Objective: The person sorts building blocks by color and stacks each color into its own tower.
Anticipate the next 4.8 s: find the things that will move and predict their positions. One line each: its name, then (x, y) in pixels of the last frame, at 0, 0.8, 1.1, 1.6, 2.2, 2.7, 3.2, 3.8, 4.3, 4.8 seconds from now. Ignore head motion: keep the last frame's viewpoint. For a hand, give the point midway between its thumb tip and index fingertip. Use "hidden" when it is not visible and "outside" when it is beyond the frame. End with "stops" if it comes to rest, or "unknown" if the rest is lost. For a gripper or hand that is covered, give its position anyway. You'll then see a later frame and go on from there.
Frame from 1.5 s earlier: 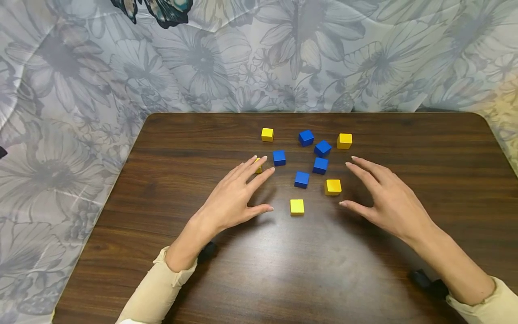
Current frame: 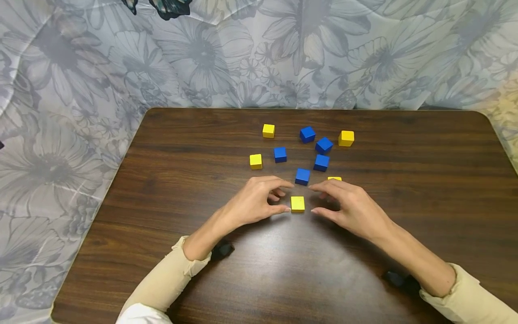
yellow cube block: (298, 204) (298, 204) (297, 205) (298, 205) (291, 197) (281, 195) (270, 195) (257, 194) (248, 191) (241, 192)
left hand: (299, 200) (300, 204) (299, 206) (300, 206) (295, 198) (284, 196) (273, 197) (259, 195) (250, 192) (243, 192)
right hand: (319, 201) (312, 205) (310, 204) (311, 205) (305, 198) (295, 198) (283, 198) (270, 196) (260, 193) (253, 193)

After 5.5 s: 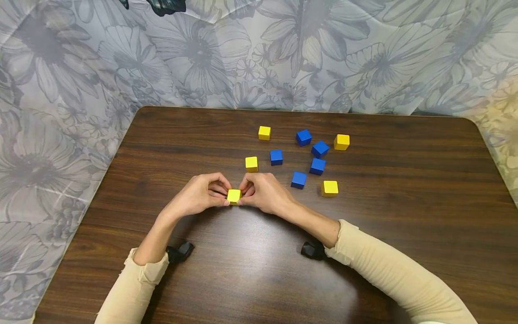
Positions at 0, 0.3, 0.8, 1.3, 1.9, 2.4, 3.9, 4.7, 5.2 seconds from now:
right hand: (246, 199) (246, 199) (245, 199) (257, 187) (273, 181) (287, 178) (335, 172) (342, 180) (341, 185)

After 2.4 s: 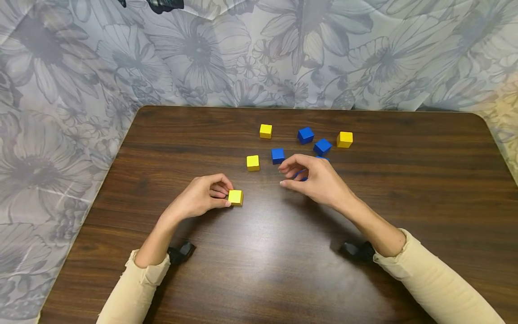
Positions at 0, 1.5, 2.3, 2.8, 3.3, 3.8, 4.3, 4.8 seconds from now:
yellow cube block: (333, 187) (333, 187) (333, 187) (332, 186) (332, 187) (331, 184) (328, 184) (318, 185)
right hand: (288, 178) (337, 171) (345, 178) (344, 183) (344, 188) (343, 184) (340, 185) (329, 186)

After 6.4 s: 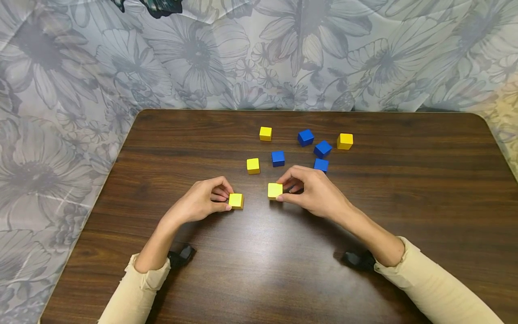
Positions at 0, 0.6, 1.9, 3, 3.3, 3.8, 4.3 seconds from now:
yellow cube block: (275, 191) (264, 196) (250, 200) stops
right hand: (286, 194) (274, 198) (259, 201) (257, 204) (257, 204) (257, 203) (263, 192)

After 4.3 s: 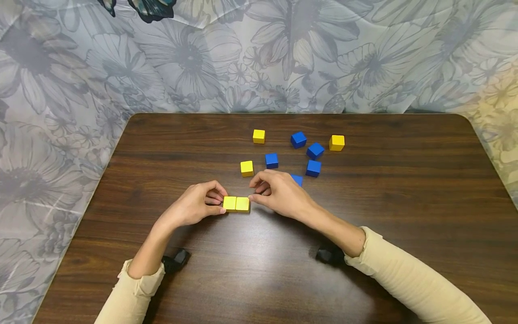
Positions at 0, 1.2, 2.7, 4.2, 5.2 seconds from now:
right hand: (257, 193) (293, 163) (344, 135) (348, 141) (348, 141)

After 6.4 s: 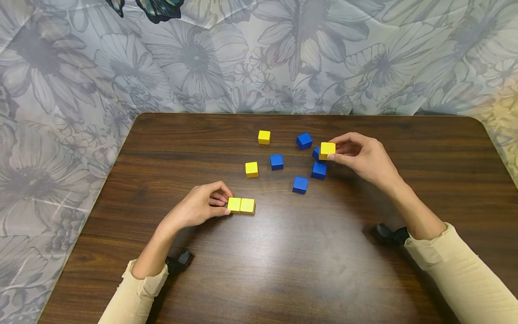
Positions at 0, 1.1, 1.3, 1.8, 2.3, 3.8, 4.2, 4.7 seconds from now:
yellow cube block: (327, 151) (300, 168) (295, 171) (279, 179) (265, 186) (236, 196) (233, 199) (232, 200)
right hand: (338, 150) (310, 169) (306, 172) (290, 181) (275, 189) (245, 200) (242, 203) (242, 204)

